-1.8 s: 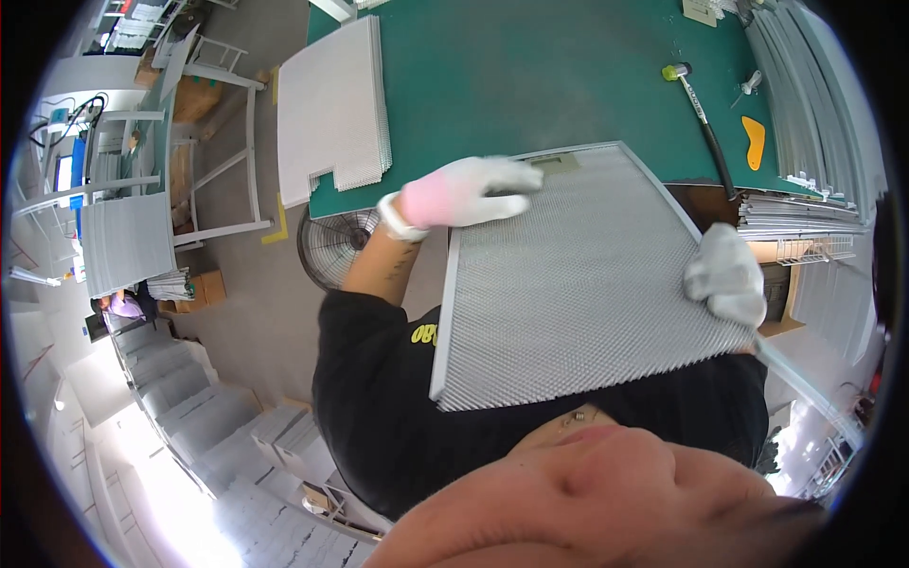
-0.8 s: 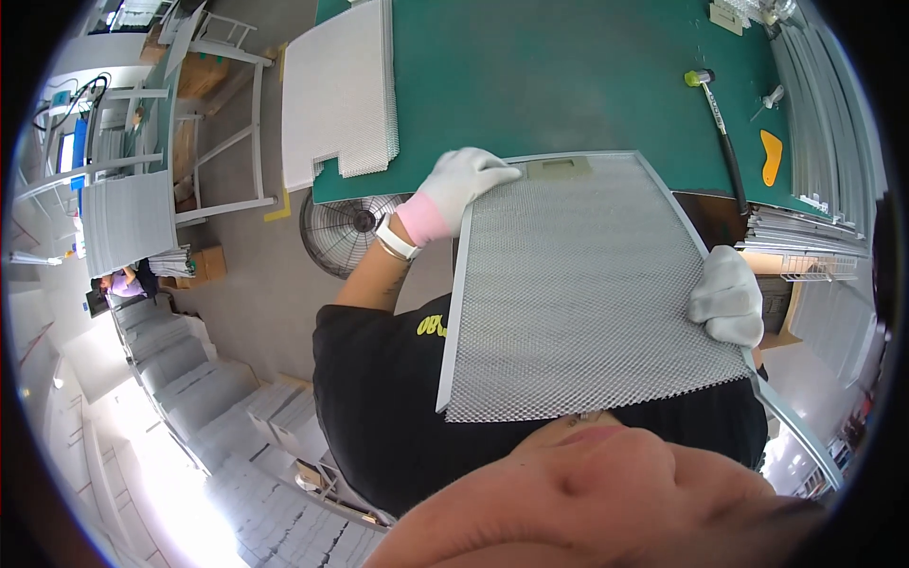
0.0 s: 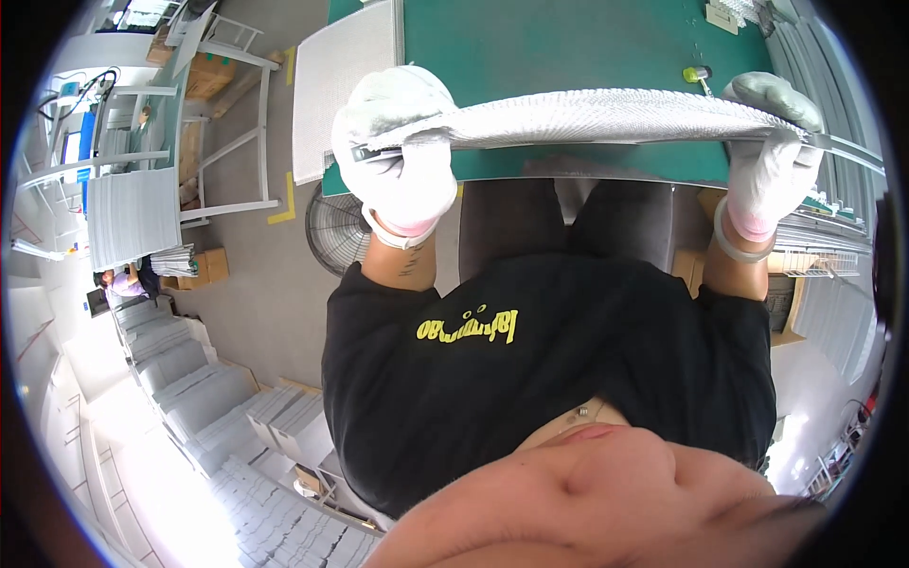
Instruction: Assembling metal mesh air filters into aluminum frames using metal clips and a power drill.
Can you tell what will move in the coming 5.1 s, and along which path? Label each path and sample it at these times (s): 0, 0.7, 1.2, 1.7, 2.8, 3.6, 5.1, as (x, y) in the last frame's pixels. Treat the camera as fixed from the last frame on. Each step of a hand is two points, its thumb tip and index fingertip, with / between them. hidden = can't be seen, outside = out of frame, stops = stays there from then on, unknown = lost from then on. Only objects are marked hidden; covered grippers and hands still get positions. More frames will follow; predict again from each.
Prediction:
aluminum-framed mesh filter: (589, 121) (574, 77) (599, 95) (586, 80) (541, 98) (538, 96) (539, 87)
left hand: (417, 123)/(399, 103) (414, 71)/(409, 60) (405, 97)/(408, 84) (408, 89)/(402, 56) (412, 66)/(403, 43) (408, 49)/(374, 23) (414, 20)/outside
right hand: (772, 121)/(765, 90) (754, 74)/(733, 52) (742, 90)/(803, 70) (757, 60)/(737, 6) (634, 59)/(558, 16) (597, 33)/(511, 9) (598, 21)/outside

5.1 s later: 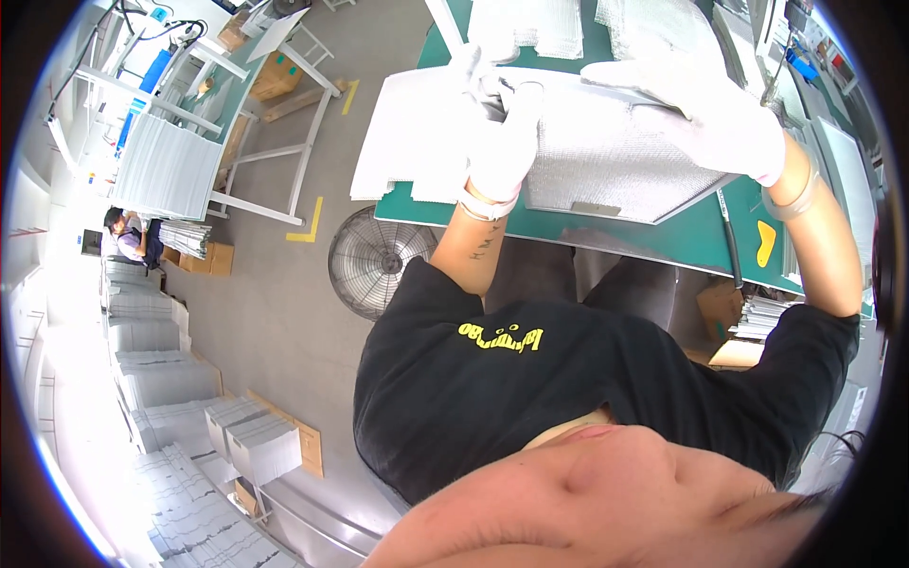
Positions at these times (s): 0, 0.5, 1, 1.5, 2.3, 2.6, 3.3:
aluminum-framed mesh filter: (604, 156) (605, 149) (596, 147) (601, 152) (597, 119) (620, 122) (614, 123)
mallet with yellow-green head: (724, 216) (724, 216) (724, 216) (724, 216) (751, 220) (878, 275) (782, 232)
left hand: (526, 85)/(500, 58) (526, 75)/(506, 48) (516, 77)/(492, 51) (509, 99)/(512, 87) (713, 203)/(746, 181) (732, 188)/(745, 124) (726, 179)/(736, 124)
right hand: (651, 117)/(601, 80) (651, 105)/(603, 71) (644, 115)/(596, 69) (652, 113)/(604, 85) (747, 247)/(757, 223) unknown

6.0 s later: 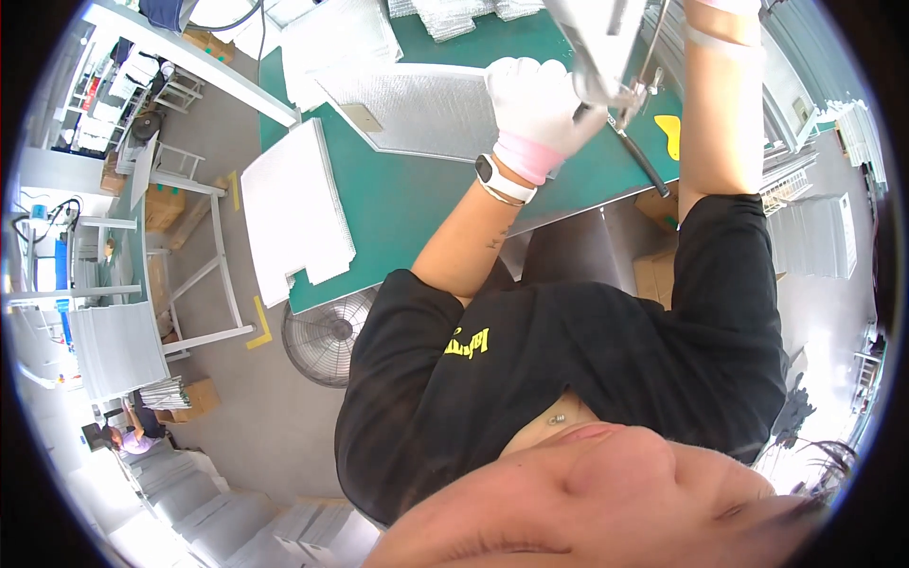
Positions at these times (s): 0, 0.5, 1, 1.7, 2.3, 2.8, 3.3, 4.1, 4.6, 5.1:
aluminum-framed mesh filter: (440, 114) (436, 121) (436, 115) (429, 130) (424, 143) (481, 237) (521, 242) (529, 259) (517, 260) (528, 265)
power drill with screw feeder: hidden hidden (560, 23) (520, 39) (552, 48) (557, 58) (548, 90) (555, 124) (570, 129) (586, 134)
left hand: (596, 102)/(572, 101) (589, 110)/(583, 102) (591, 110)/(581, 108) (573, 118)/(570, 110) (562, 174)/(543, 178) (462, 290)/(463, 245) (504, 207)/(487, 199) (510, 251)/(502, 230) (507, 255)/(502, 247) (510, 259)/(497, 241)

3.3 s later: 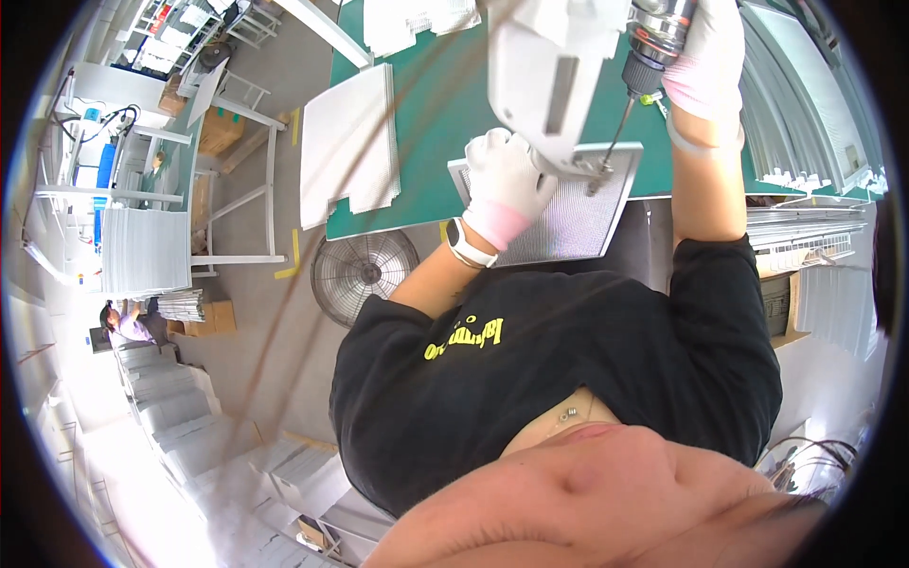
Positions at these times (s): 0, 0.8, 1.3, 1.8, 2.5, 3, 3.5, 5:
aluminum-framed mesh filter: (561, 210) (566, 227) (554, 227) (563, 234) (563, 224) (563, 232) (578, 229) (586, 229)
power drill with screw feeder: (604, 50) (607, 82) (621, 89) (635, 97) (605, 79) (627, 100) (583, 80) (582, 96)
left hand: (552, 172)/(537, 161) (548, 215)/(544, 192) (545, 220)/(542, 211) (547, 224)/(538, 202) (543, 211)/(552, 173) (561, 206)/(555, 184) (567, 216)/(553, 204) (573, 224)/(570, 206)

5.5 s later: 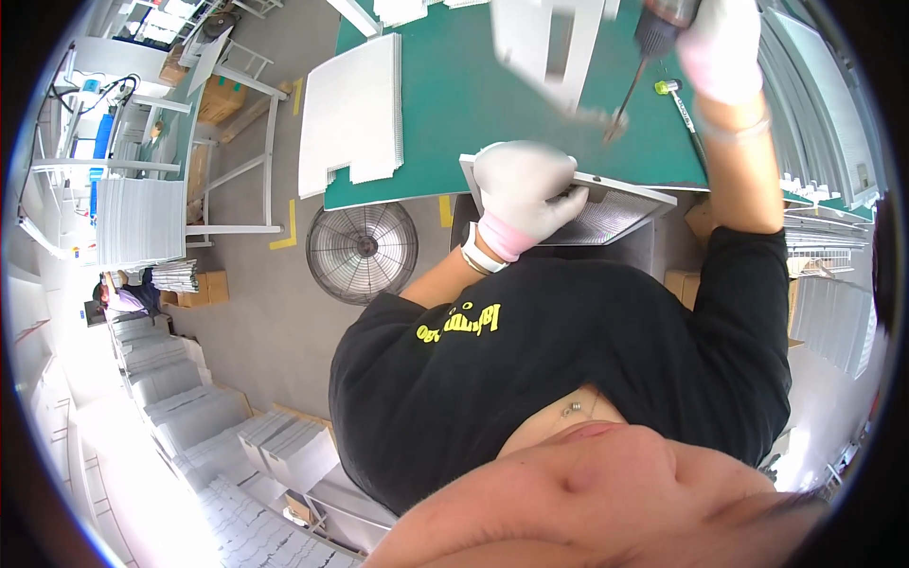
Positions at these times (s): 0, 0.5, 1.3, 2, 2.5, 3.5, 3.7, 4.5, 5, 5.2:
aluminum-framed mesh filter: (589, 210) (580, 200) (793, 112) (824, 104) (828, 96) (807, 69) stops
notched metal mesh sheet: (348, 114) (348, 114) (348, 114) (348, 114) (346, 113) (418, 103) (489, 120) (506, 101) stops
left hand: (574, 189)/(569, 165) (602, 162)/(590, 127) (394, 172)/(347, 167) (387, 169)/(343, 160) (377, 168)/(331, 152) (454, 185)/(416, 158) (533, 186)/(519, 155) (274, 451)/(276, 438) (401, 3)/outside (413, 4)/(380, 6)

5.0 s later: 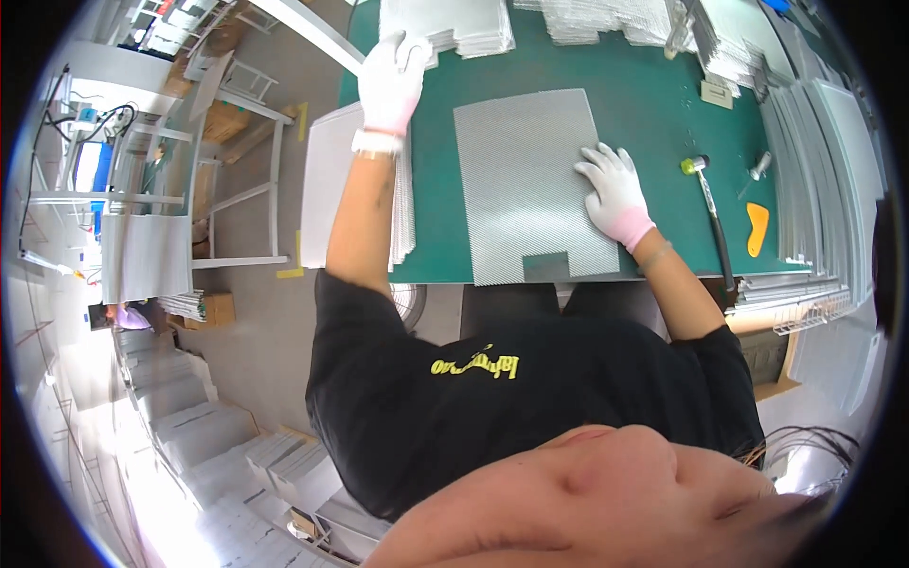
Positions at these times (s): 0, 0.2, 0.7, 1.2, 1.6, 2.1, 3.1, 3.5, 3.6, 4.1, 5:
notched metal mesh sheet: (447, 21) (447, 21) outside outside outside (449, 0) outside outside outside outside (538, 176)
left hand: (422, 53)/(402, 36) (432, 38)/(396, 36) (417, 22)/(380, 18) (389, 10)/(386, 7) (444, 23)/(425, 21) (441, 38)/(407, 41) (402, 21)/(398, 8) (388, 10)/(382, 12) (392, 0)/(386, 2) (372, 24)/(371, 11) (501, 252)/(456, 215)
right hand: (596, 193)/(582, 166) (603, 197)/(590, 170) (600, 196)/(586, 171) (600, 195)/(586, 170) (601, 195)/(588, 170) (601, 194)/(587, 169) (603, 195)/(589, 170) (600, 193)/(587, 169) (602, 194)/(589, 169) (603, 193)/(589, 168) (612, 220)/(628, 179)

